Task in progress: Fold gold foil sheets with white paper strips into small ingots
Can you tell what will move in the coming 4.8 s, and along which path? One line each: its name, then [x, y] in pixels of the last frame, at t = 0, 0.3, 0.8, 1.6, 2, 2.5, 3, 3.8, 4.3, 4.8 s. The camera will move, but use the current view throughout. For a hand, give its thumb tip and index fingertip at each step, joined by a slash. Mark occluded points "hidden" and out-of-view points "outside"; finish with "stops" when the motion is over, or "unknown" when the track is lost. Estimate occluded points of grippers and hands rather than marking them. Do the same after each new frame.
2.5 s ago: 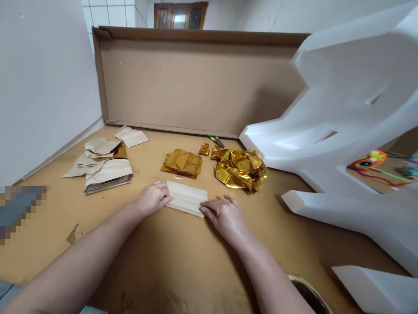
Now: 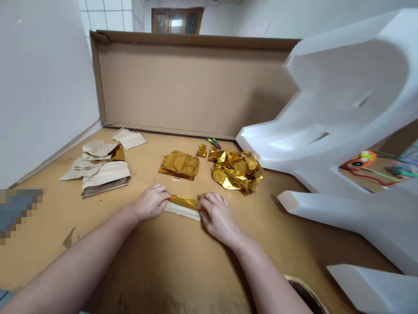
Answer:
gold foil sheet with white paper backing: [183, 207] [183, 207] [183, 207] [183, 206] [184, 207] [185, 207] [178, 210] [181, 201] [179, 197] [178, 195]
left hand: [167, 199]/[170, 201] [167, 199]/[170, 201] [176, 208]/[173, 206] [185, 224]/[185, 204] [180, 215]/[176, 204] [176, 208]/[170, 206] [176, 205]/[168, 202] [170, 214]/[181, 218] [183, 219]/[184, 206] [180, 219]/[185, 204]
right hand: [203, 209]/[197, 212] [203, 210]/[198, 211] [202, 209]/[196, 211] [182, 222]/[182, 200] [193, 223]/[192, 202] [203, 218]/[196, 205] [183, 234]/[179, 218] [185, 218]/[181, 204] [186, 215]/[187, 208] [176, 221]/[180, 200]

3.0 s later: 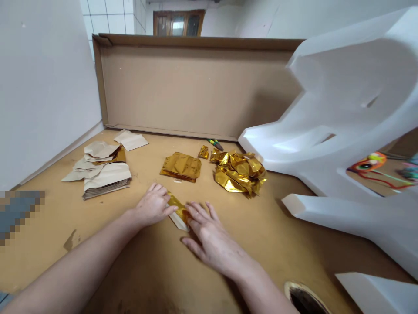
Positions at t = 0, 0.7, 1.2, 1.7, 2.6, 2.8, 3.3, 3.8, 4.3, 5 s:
gold foil sheet with white paper backing: [179, 213] [183, 204] [180, 199] [180, 197] [180, 199] [180, 199] [180, 199] [181, 199] [182, 198] [180, 195]
left hand: [177, 207]/[169, 204] [172, 216]/[182, 221] [185, 223]/[186, 209] [182, 222]/[187, 207] [163, 201]/[162, 209] [161, 199]/[165, 203] [159, 199]/[163, 204] [163, 202]/[164, 204] [167, 204]/[169, 204] [170, 204]/[172, 199]
right hand: [184, 237]/[180, 221] [186, 221]/[182, 206] [188, 218]/[189, 211] [177, 224]/[181, 203] [193, 217]/[190, 209] [194, 217]/[190, 209] [194, 217]/[190, 210] [194, 215]/[190, 212] [191, 211]/[188, 207] [170, 207]/[171, 199]

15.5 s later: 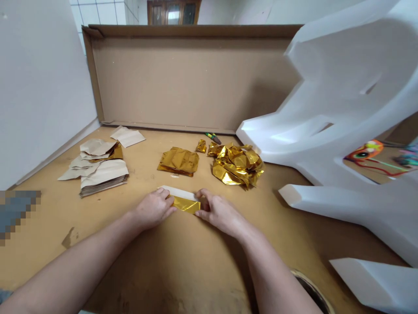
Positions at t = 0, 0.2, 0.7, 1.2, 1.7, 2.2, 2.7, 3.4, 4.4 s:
left hand: [174, 207]/[170, 204] [175, 209]/[171, 205] [178, 217]/[179, 201] [179, 224]/[183, 204] [180, 225]/[181, 205] [179, 230]/[181, 206] stops
right hand: [198, 211]/[194, 200] [203, 216]/[195, 206] [203, 211]/[196, 211] [197, 201]/[194, 209] [195, 200]/[193, 208] [191, 196]/[186, 201] [187, 196]/[185, 194] [189, 199]/[189, 191] [188, 198]/[185, 202]

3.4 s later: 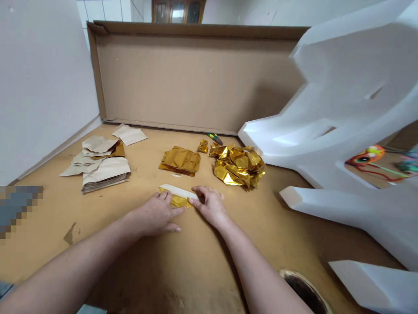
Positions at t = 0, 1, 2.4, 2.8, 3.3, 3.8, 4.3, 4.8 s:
left hand: [180, 230]/[182, 207] [181, 230]/[181, 208] [183, 228]/[183, 206] [182, 229]/[184, 205] [182, 229]/[185, 206] [182, 228]/[184, 205] [183, 229]/[184, 206] [165, 193]/[172, 196]
right hand: [190, 198]/[190, 190] [189, 197]/[186, 201] [199, 211]/[189, 208] [211, 211]/[194, 204] [201, 214]/[184, 209] [215, 212]/[197, 207] [192, 206]/[185, 201] [186, 205]/[186, 204]

